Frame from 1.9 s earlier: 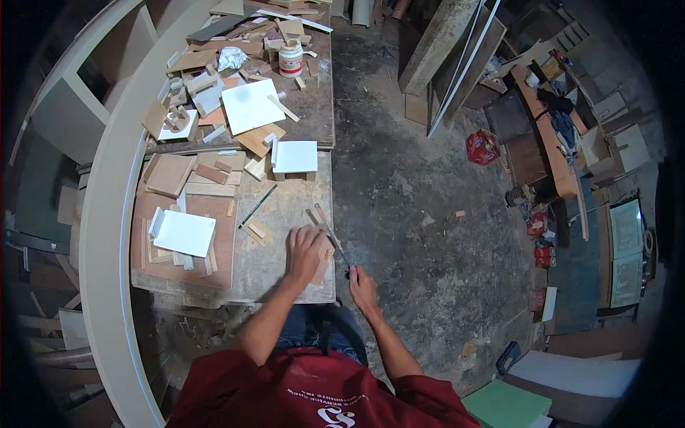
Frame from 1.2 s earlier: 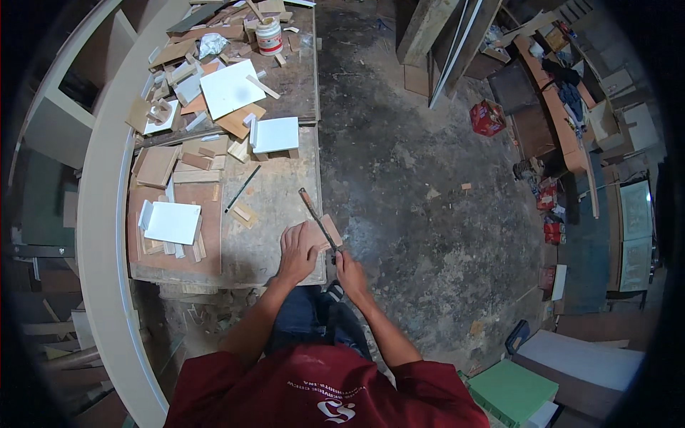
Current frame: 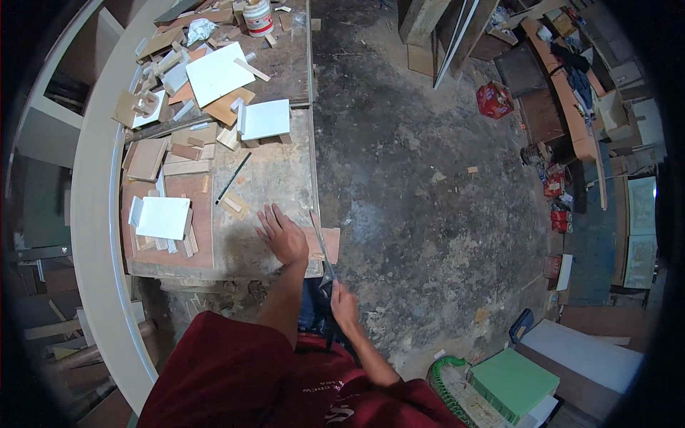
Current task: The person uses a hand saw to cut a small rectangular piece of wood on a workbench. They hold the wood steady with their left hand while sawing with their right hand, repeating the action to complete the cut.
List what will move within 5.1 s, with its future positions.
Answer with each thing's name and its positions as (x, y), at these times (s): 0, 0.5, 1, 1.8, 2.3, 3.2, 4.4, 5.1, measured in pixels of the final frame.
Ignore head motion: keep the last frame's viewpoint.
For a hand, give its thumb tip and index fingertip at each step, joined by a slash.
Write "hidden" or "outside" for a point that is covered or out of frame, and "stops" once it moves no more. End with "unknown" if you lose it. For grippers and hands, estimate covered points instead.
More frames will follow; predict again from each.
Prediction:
hacksaw with black handle: (324, 251) (327, 253) (326, 233) (326, 225) (329, 247) (331, 259) (340, 282) (326, 243)
small rectangular plywood piece: (318, 244) (318, 244) (320, 242) (319, 237) (320, 240) (320, 238) (314, 229) (317, 244)
left hand: (287, 219)/(273, 204) (285, 223)/(276, 205) (287, 225)/(277, 207) (287, 223)/(277, 205) (287, 224)/(278, 209) (289, 224)/(280, 210) (285, 219)/(285, 217) (287, 231)/(280, 222)
right hand: (335, 279)/(335, 285) (330, 284)/(329, 291) (329, 270)/(327, 276) (328, 261)/(326, 270) (329, 279)/(326, 286) (335, 291)/(334, 296) (348, 312)/(348, 317) (338, 279)/(336, 283)

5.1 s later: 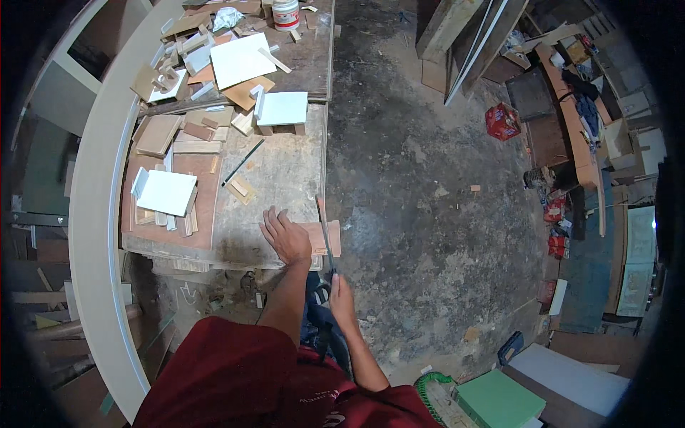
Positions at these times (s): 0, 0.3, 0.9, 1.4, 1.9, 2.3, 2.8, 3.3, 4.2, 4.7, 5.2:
hacksaw with black handle: (326, 240) (326, 229) (330, 229) (335, 229) (328, 264) (341, 285) (378, 297) (375, 293) (385, 293) (373, 286) (365, 281)
right hand: (335, 277)/(333, 281) (333, 268)/(329, 278) (331, 270)/(325, 280) (330, 267)/(321, 280) (321, 297)/(315, 305) (354, 319)/(353, 321) (386, 304)/(388, 303) (388, 305)/(391, 302) (390, 300)/(394, 297) stops

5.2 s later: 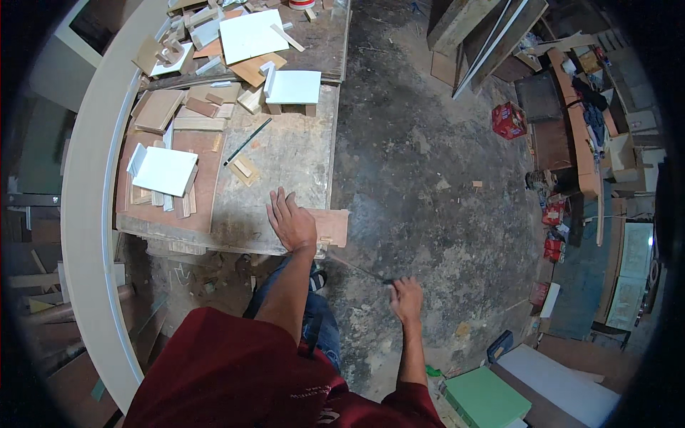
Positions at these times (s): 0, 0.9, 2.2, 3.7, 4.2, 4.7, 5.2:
hacksaw with black handle: (366, 272) (373, 268) (372, 262) (332, 231) (336, 227) (336, 225) (325, 226)
right hand: (391, 287)/(397, 285) (393, 283)/(399, 281) (398, 277)/(404, 275) (339, 265)/(335, 275) (344, 266)/(342, 282) (344, 265)/(346, 279) (349, 259)/(350, 268)

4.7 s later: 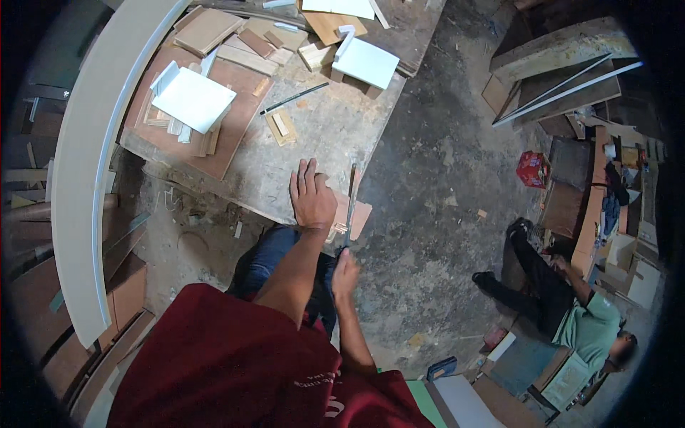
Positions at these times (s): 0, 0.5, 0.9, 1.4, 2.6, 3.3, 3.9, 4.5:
hacksaw with black handle: (350, 210) (340, 207) (340, 193) (365, 232) (335, 133) (381, 49) (365, 16) (353, 184)
small rectangular plywood piece: (347, 214) (340, 214) (340, 205) (338, 209) (250, 137) (278, 119) (287, 135) (342, 196)
left hand: (321, 185)/(323, 175) (302, 187)/(289, 175) (302, 184)/(288, 171) (305, 185)/(297, 175) (251, 153)/(251, 172) (280, 154)/(263, 171) (291, 168)/(273, 181) (341, 181)/(335, 179)
right hand: (344, 252)/(340, 265) (352, 248)/(348, 255) (349, 239)/(346, 250) (379, 269)/(378, 274) (352, 132)/(336, 133) (349, 145)/(352, 141) (325, 135)/(332, 122) (387, 214)/(384, 222)

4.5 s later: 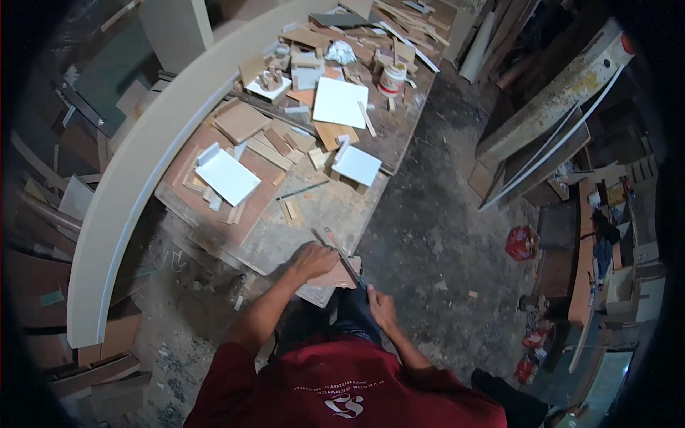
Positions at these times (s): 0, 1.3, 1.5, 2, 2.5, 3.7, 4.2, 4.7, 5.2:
hacksaw with black handle: (346, 262) (336, 271) (343, 285) (342, 284) (342, 289) (342, 278) (342, 275) (344, 292) (345, 289)
left hand: (336, 259)/(331, 258) (303, 255)/(293, 237) (304, 257)/(293, 238) (305, 256)/(295, 236) (310, 254)/(303, 238) (308, 253)/(295, 237) (306, 253)/(295, 238) (309, 257)/(299, 239) (318, 253)/(312, 236)
right hand: (372, 286)/(371, 295) (353, 304)/(351, 313) (356, 311)/(352, 318) (353, 312)/(351, 319) (352, 321)/(351, 330) (349, 313)/(347, 326) (344, 316)/(343, 325) (349, 320)/(346, 328) (349, 319)/(347, 332)

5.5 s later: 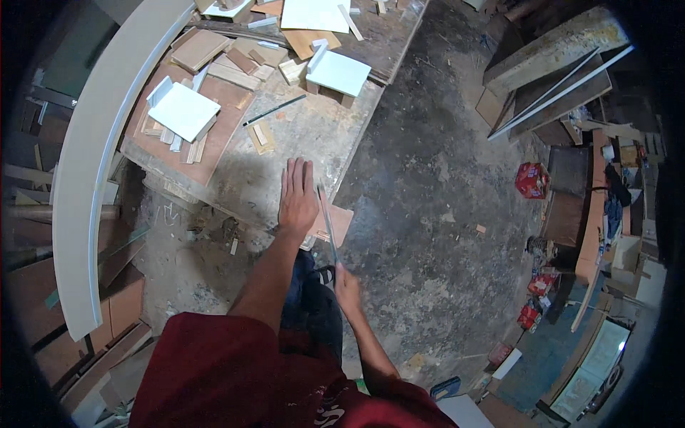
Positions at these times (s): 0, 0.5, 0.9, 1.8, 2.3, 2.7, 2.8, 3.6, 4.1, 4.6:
hacksaw with black handle: (330, 229) (328, 239) (328, 225) (332, 216) (332, 242) (333, 214) (335, 216) (339, 213) (328, 241) (326, 241)
right hand: (338, 264)/(338, 275) (334, 265)/(331, 273) (330, 261)/(326, 268) (330, 259)/(326, 270) (327, 264)/(322, 275) (325, 255)/(319, 263) (323, 260)/(315, 268) (320, 255)/(311, 268) (313, 260)/(302, 270) (303, 263)/(290, 269)

